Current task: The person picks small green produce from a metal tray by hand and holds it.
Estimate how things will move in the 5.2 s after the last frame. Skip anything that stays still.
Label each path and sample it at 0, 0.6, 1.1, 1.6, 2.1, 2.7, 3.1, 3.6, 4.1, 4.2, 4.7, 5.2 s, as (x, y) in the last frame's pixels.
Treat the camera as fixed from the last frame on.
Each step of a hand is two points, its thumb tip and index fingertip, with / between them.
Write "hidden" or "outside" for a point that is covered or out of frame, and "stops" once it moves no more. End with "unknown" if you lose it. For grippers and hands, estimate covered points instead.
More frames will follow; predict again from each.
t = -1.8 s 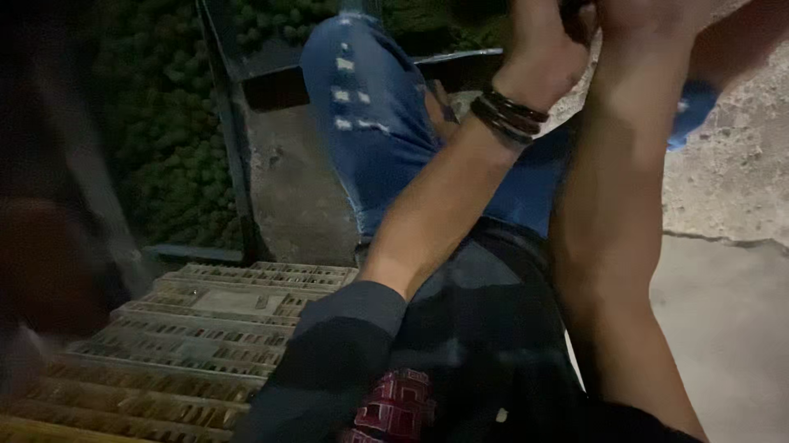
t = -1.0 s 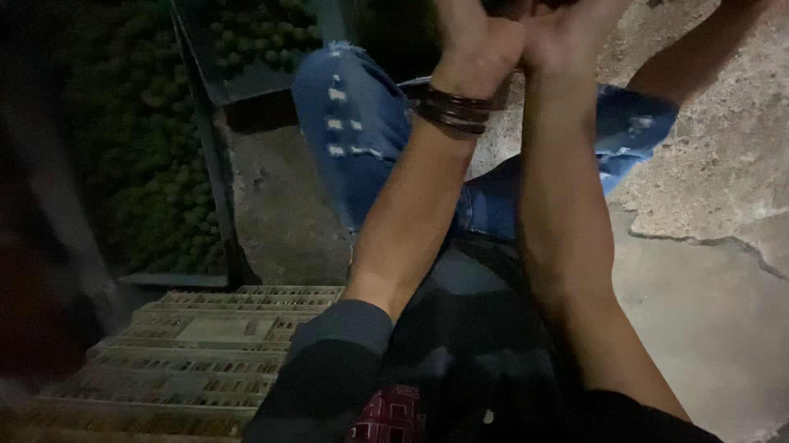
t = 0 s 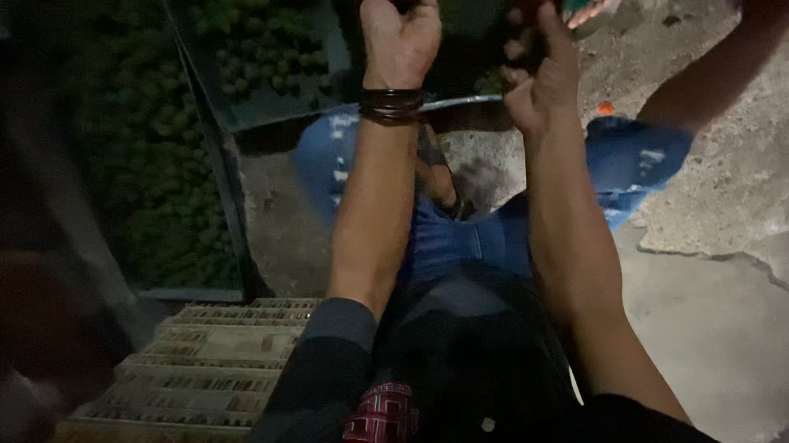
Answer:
small green ball: (427, 11) outside outside outside outside outside outside outside (261, 45) (250, 58) hidden hidden
small green ball: (530, 47) hidden hidden hidden (477, 105) (480, 88) (482, 77) (512, 66) (464, 56) (381, 44) hidden hidden
right hand: (551, 12)/(539, 13) (483, 52)/(479, 47) (399, 187)/(356, 121) (427, 156)/(417, 133) (492, 63)/(487, 80) (403, 159)/(379, 145) (495, 38)/(482, 44) (534, 21)/(521, 28) (464, 14)/(454, 25) (385, 14)/(381, 12) (490, 56)/(491, 57) (487, 57)/(491, 38)

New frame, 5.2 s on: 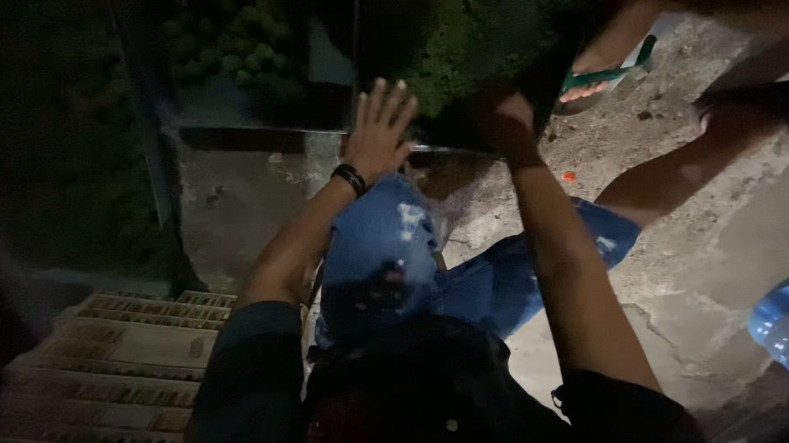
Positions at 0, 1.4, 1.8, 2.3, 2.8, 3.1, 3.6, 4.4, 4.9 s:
small green ball: hidden hidden hidden (534, 116) (529, 111) (537, 113) (550, 131) (530, 116) (527, 113)
small green ball: hidden (564, 90) (575, 134) (582, 132) (563, 128) (573, 134) (592, 147) (572, 144) hidden
left hand: (410, 137)/(402, 97) (549, 74)/(522, 119) (580, 90)/(592, 101) (555, 85)/(549, 103) (558, 59)/(528, 108) (560, 67)/(535, 104) (581, 96)/(569, 114) (555, 83)/(545, 94) (546, 71)/(542, 96)
right hand: (489, 107)/(497, 92) (537, 107)/(557, 77) (558, 147)/(577, 121) (564, 146)/(565, 122) (599, 90)/(576, 84) (593, 98)/(577, 97) (582, 147)/(603, 127) (594, 113)/(585, 106) (584, 133)/(584, 130)

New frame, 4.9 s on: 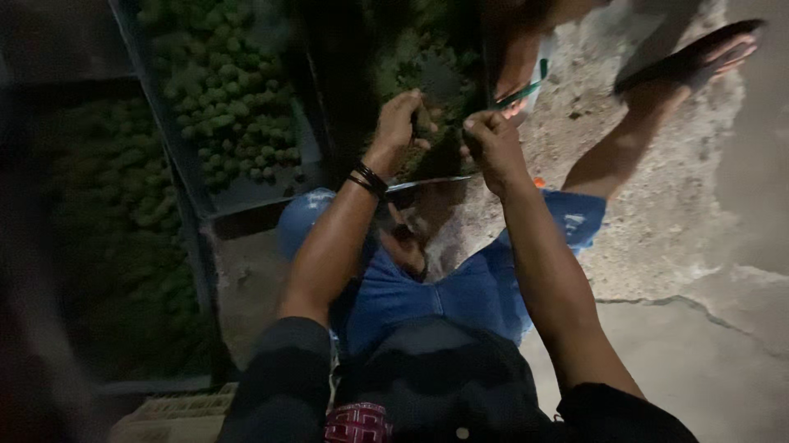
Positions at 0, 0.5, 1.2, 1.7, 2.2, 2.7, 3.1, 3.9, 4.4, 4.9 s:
small green ball: (420, 122) (414, 118) (404, 113) (414, 122) (423, 111) (419, 116) (404, 110) (394, 110) (192, 121) hidden
small green ball: hidden hidden (475, 139) (477, 132) (479, 123) (461, 132) (453, 122) (479, 118) hidden hidden
left hand: (416, 88)/(426, 106) (407, 72)/(414, 93) (394, 76)/(407, 104) (411, 87)/(418, 92) (411, 78)/(422, 88) (405, 82)/(420, 94) (393, 66)/(411, 97) (378, 71)/(399, 93) (230, 126)/(246, 112) (244, 98)/(240, 77)
right hand: (470, 120)/(473, 120) (502, 87)/(494, 108) (489, 97)/(482, 110) (491, 92)/(474, 115) (488, 97)/(478, 100) (464, 112)/(459, 114) (474, 91)/(461, 117) (486, 84)/(475, 96) (361, 94)/(356, 91) (400, 111)/(386, 97)

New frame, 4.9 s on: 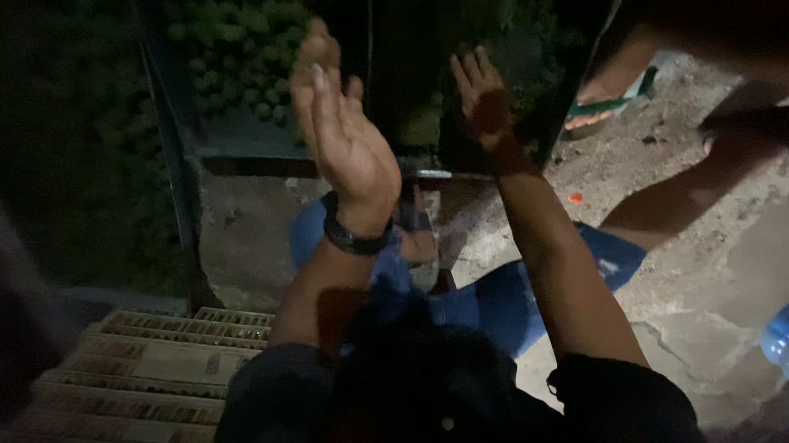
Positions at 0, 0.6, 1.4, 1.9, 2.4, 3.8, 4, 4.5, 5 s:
small green ball: hidden hidden hidden (500, 133) hidden (507, 126) (505, 129) (516, 144) (528, 146)
small green ball: hidden hidden (538, 147) (538, 156) hidden (542, 165) (556, 162) (552, 176) (551, 177)
left hand: (318, 91)/(316, 51) (413, 79)/(430, 64) (542, 136)/(532, 117) (521, 100)/(507, 122) (511, 79)/(493, 122) (510, 87)/(525, 88) (518, 91)/(528, 98) (534, 103)/(540, 125) (539, 111)/(549, 121)
right hand: (466, 85)/(458, 61) (464, 127)/(461, 101) (519, 147)/(545, 122) (538, 137)/(533, 122) (573, 106)/(534, 129) (574, 141)/(556, 145) (588, 142)/(564, 145) (577, 153)/(559, 152) (581, 159)/(564, 152)

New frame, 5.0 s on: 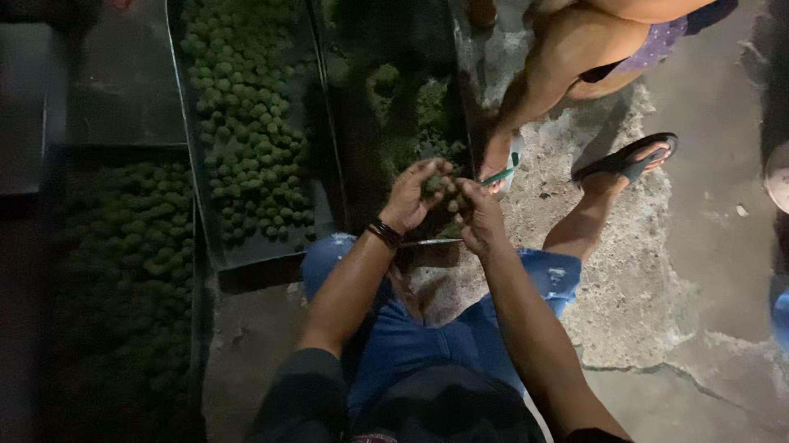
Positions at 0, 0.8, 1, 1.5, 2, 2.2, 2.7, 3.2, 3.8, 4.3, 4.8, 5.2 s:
small green ball: (433, 185) (418, 180) (416, 181) (416, 180) (416, 179) (416, 179) (410, 182) (399, 180) hidden hidden hidden hidden
left hand: (426, 161)/(436, 165) (410, 152)/(419, 170) (405, 150)/(421, 165) (403, 146)/(411, 176) (411, 150)/(414, 165) (406, 149)/(419, 157) (398, 145)/(408, 172) (387, 146)/(397, 170) (341, 129)/(363, 159) (348, 120)/(366, 155) (420, 134)/(425, 148) (426, 152)/(422, 182)
right hand: (471, 181)/(461, 184) (486, 162)/(471, 188) (478, 164)/(470, 187) (475, 174)/(463, 198) (480, 174)/(471, 200) (467, 176)/(459, 188) (468, 167)/(457, 188) (472, 170)/(465, 188) (458, 180)/(466, 190) (447, 204)/(446, 200) (452, 194)/(455, 194) (472, 173)/(472, 191)

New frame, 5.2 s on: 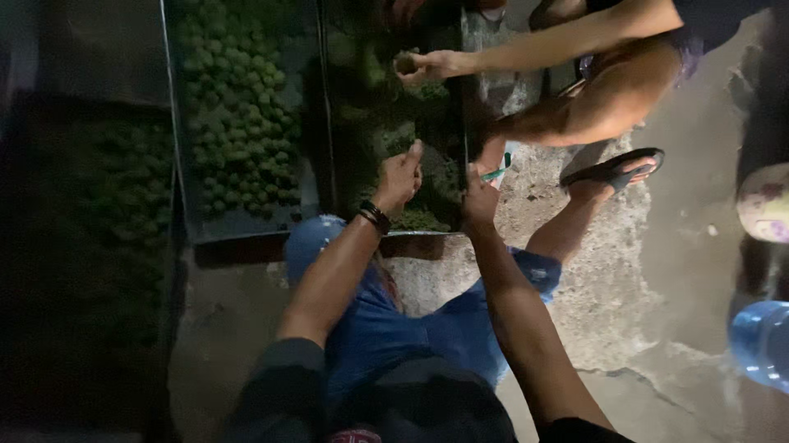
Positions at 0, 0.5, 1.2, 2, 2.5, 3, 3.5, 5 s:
small green ball: hidden (403, 172) (407, 167) (396, 177) (389, 182) (245, 153) hidden hidden
small green ball: hidden hidden (456, 192) (477, 184) (467, 185) (331, 151) hidden hidden
left hand: (422, 143)/(414, 175) (401, 138)/(407, 160) (398, 124)/(409, 150) (386, 149)/(404, 161) (375, 149)/(388, 172) (211, 164)/(219, 146) (408, 192)/(401, 184) (435, 137)/(440, 145)
right hand: (463, 168)/(460, 187) (468, 169)/(458, 189) (471, 160)/(462, 184) (490, 152)/(479, 173) (477, 157)/(466, 171) (372, 149)/(364, 146) (397, 151)/(393, 140) (436, 163)/(444, 135)

